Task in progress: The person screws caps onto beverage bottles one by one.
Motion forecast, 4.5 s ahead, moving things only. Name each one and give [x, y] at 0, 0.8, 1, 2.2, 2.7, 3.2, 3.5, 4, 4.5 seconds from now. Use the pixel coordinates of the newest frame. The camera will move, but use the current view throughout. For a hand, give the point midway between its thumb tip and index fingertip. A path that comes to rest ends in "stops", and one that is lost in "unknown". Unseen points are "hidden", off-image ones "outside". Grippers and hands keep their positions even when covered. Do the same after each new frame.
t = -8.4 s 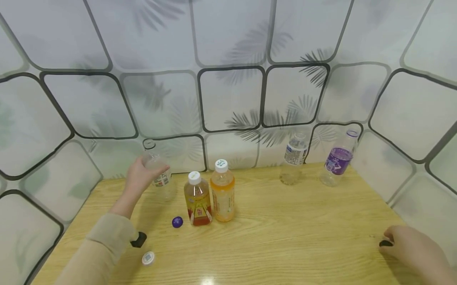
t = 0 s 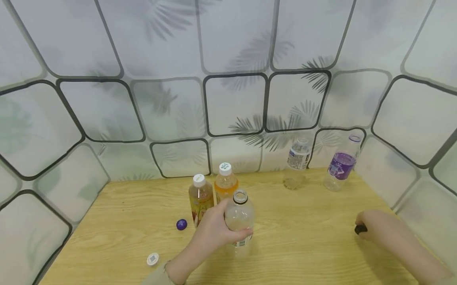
black bottle cap: [361, 230] [334, 209] [325, 206] [283, 193] [271, 191] [256, 189] [248, 188] [241, 193] [240, 195]
right hand: [358, 234] [332, 214] [321, 209] [277, 195] [266, 192] [252, 188] [244, 188] [237, 194] [236, 195]

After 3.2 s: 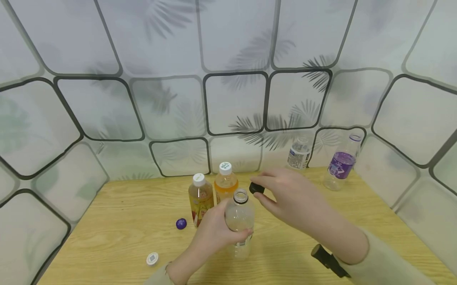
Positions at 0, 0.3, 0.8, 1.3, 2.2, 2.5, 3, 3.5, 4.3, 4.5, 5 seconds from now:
black bottle cap: [256, 188] [248, 188] [241, 193] stops
right hand: [252, 188] [244, 188] [237, 194] [237, 195] [239, 198] [235, 190] [236, 191] [239, 198] [234, 195] [230, 192] [234, 195]

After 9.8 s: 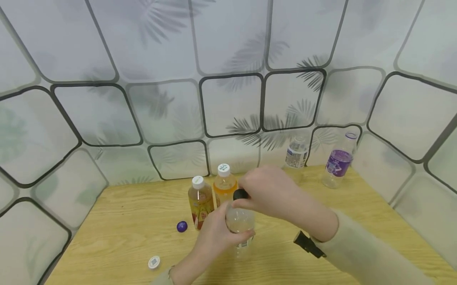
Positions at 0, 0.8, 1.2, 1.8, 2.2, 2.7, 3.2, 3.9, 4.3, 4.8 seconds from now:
clear plastic bottle with white label: [241, 226] [241, 225] [241, 226] [241, 225] [241, 226] [241, 226] [252, 219] [257, 199] [255, 196] [253, 197]
black bottle cap: [241, 195] [240, 197] [241, 196] [241, 197] [240, 198] [242, 196] [254, 189] [260, 169] [256, 167] [253, 168]
left hand: [247, 217] [248, 218] [247, 218] [248, 220] [246, 219] [240, 223] [246, 219] [249, 210] stops
right hand: [243, 203] [240, 206] [242, 222] [244, 224] [242, 224] [243, 223] [253, 214] [259, 193] [256, 190] [254, 191]

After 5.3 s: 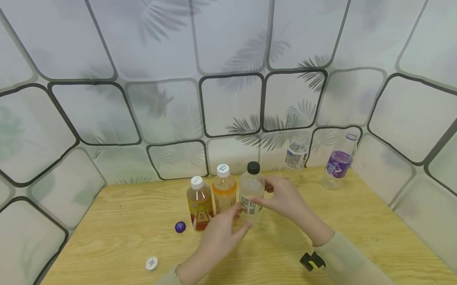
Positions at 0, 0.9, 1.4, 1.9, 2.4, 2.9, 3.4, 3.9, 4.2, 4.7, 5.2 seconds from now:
left hand: [247, 213] [247, 213] [240, 223] [225, 231] [206, 231] [188, 230] [170, 235] [159, 239] [157, 245] [157, 252] [154, 256]
right hand: [253, 191] [253, 193] [260, 198] [273, 202] [286, 199] [298, 197] [306, 192] [307, 183] [306, 175] [302, 161] [294, 158]

